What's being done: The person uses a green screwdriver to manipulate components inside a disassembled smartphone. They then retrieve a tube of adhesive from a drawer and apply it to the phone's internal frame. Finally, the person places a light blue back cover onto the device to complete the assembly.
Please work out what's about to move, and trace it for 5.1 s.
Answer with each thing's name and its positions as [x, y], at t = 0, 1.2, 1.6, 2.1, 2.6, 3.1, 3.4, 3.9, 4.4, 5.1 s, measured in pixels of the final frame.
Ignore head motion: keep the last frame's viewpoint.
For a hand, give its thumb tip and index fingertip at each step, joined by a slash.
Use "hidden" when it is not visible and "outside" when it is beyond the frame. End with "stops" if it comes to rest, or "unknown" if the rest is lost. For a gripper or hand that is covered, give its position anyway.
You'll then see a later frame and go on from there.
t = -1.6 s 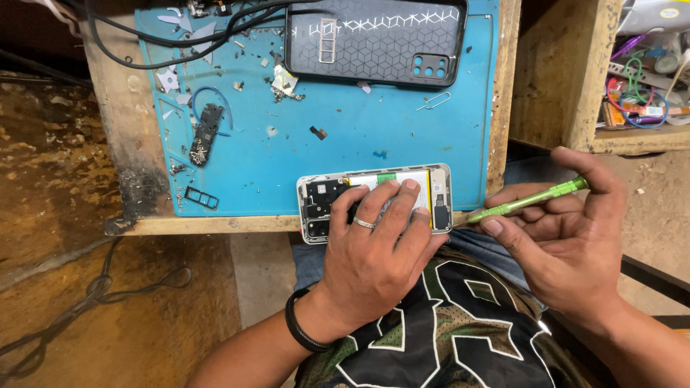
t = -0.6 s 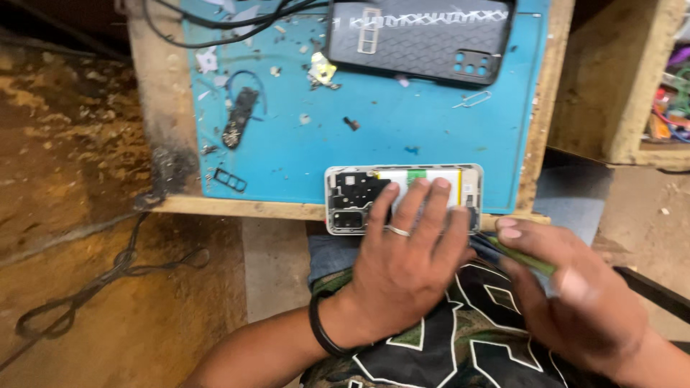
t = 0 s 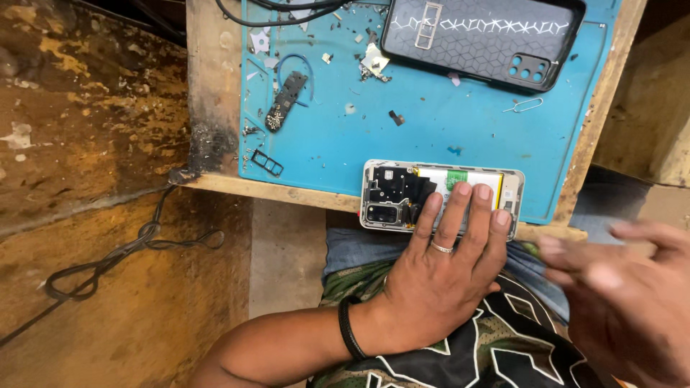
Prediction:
opened smartphone: [442, 199] [453, 216] [453, 216] [453, 216] [453, 216] [455, 222] [464, 221] [381, 168] [379, 168] [379, 159]
green screwdriver: [534, 250] outside outside hidden hidden hidden outside stops
silver SIM tray: [428, 26] [428, 26] [428, 26] [428, 26] [428, 26] hidden hidden hidden hidden [498, 208]
left hand: [495, 287]/[502, 214] [428, 19]/outside [425, 18]/[424, 27] [407, 6]/outside [400, 112]/[383, 89] [447, 259]/[489, 222] [435, 249]/[468, 215] [418, 242]/[401, 162] [413, 234]/[404, 161] [447, 217]/[406, 151]
right hand: [558, 270]/[592, 258] outside outside outside outside [439, 59]/[466, 26] [442, 63]/[470, 37] [442, 73]/[473, 35] [452, 62]/[471, 27] [510, 225]/[546, 205]

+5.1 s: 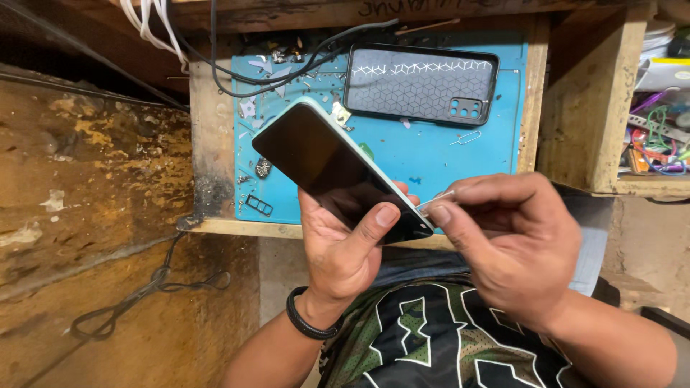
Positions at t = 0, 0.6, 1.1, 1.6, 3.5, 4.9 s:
opened smartphone: [340, 172] [335, 172] [423, 216] [426, 203] [408, 196] [409, 204]
left hand: [388, 210]/[352, 159] [396, 203]/[360, 157] [408, 226]/[441, 204] [418, 232]/[445, 203] [407, 219]/[421, 209] [406, 244]/[420, 217]
right hand: [443, 215]/[468, 194] [419, 232]/[428, 217] outside outside outside outside

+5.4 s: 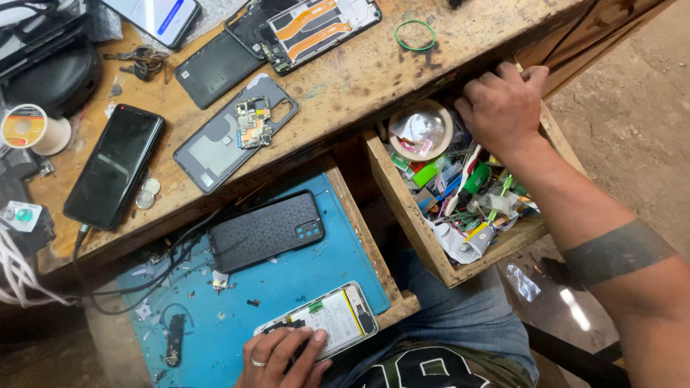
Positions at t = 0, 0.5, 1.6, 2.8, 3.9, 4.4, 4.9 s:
opened smartphone: [317, 327] [309, 333] [311, 330] [297, 368] stops
white and red adhesive tube: hidden hidden [505, 69] [451, 339] hidden outside outside
left hand: [329, 363]/[322, 333] [321, 366]/[313, 335] [323, 373]/[314, 342] outside outside outside outside
right hand: [459, 100]/[474, 98] [460, 101]/[469, 104] [511, 99]/[523, 97] [469, 282]/[456, 273] outside [438, 375]/[421, 348] [407, 376]/[375, 355]

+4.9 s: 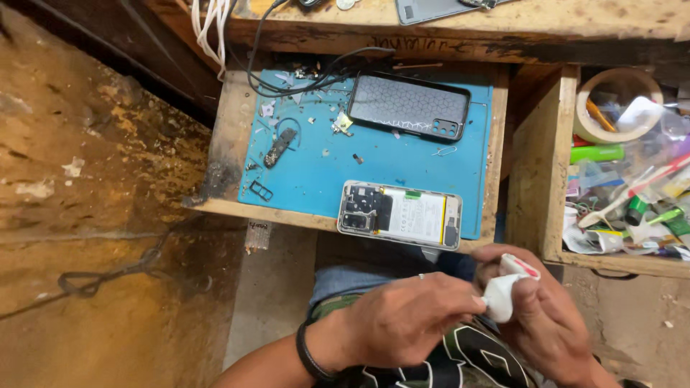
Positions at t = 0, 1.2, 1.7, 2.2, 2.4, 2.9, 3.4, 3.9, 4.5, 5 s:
opened smartphone: [400, 214] [400, 214] [424, 210] [419, 214] stops
white and red adhesive tube: [507, 287] [519, 182] [505, 175] [497, 178] [499, 188] [511, 188] [507, 191] stops
small white tube cap: hidden [411, 139] [396, 144] stops
left hand: [470, 322]/[478, 300] [411, 147]/[411, 130] [412, 237]/[388, 169] [406, 246]/[383, 178] [405, 247]/[383, 180] [404, 245]/[384, 177] [404, 244]/[384, 175] [402, 244]/[382, 176] stops
right hand: [528, 286]/[479, 258] [517, 181]/[504, 177] [498, 175]/[508, 188] [493, 178]/[502, 186] [497, 198]/[494, 178] [497, 200]/[496, 194] [495, 201]/[506, 200] [491, 199]/[503, 197] stops

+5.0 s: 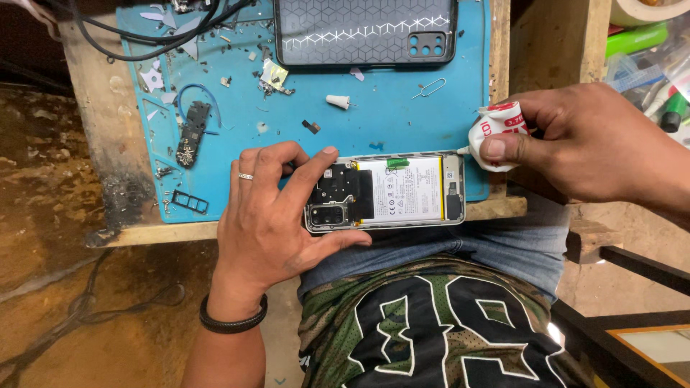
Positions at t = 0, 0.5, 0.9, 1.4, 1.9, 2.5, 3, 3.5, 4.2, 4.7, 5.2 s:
opened smartphone: [385, 192] [384, 193] [379, 176] stops
white and red adhesive tube: [497, 136] [500, 139] [513, 150] [507, 214] [499, 186] [491, 188] [489, 190] [487, 189] [484, 193] [483, 199] [483, 204]
left hand: [368, 243]/[325, 155] [369, 243]/[326, 155] [373, 251]/[326, 150] [498, 253]/[470, 229] [487, 202]/[472, 201] [478, 200]/[461, 212] [477, 197]/[462, 216] [474, 195]/[459, 217] [471, 200]/[456, 222] [469, 205]/[455, 223] [468, 211]/[454, 228]
right hand: [481, 151]/[490, 139] [483, 153]/[493, 138] [500, 172]/[494, 146] [514, 225]/[489, 196] [495, 189]/[498, 184] [481, 196]/[480, 191] [483, 198]/[477, 190] [480, 195]/[477, 191] [472, 200]/[476, 187] [477, 209]/[477, 190] [477, 212]/[478, 196]

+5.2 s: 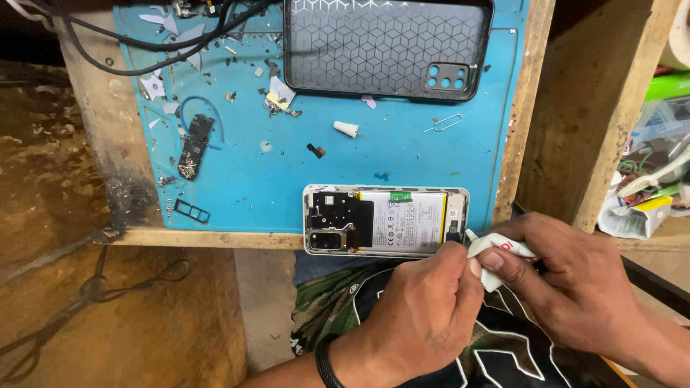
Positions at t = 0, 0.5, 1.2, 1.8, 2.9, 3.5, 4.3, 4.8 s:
white and red adhesive tube: [496, 254] [495, 257] [491, 268] [491, 272] [482, 274] [472, 273] [469, 268] hidden
left hand: [477, 267]/[461, 280] [476, 272]/[459, 283] [473, 281]/[454, 291] [469, 284]/[453, 292] [460, 287]/[447, 291] [450, 285]/[438, 290] [446, 275]/[452, 258] unknown
right hand: [489, 258]/[493, 238] [487, 260]/[490, 243] [484, 268]/[491, 251] [485, 271]/[493, 252] [477, 271]/[483, 254] [469, 271]/[476, 255] [470, 275]/[482, 262] unknown

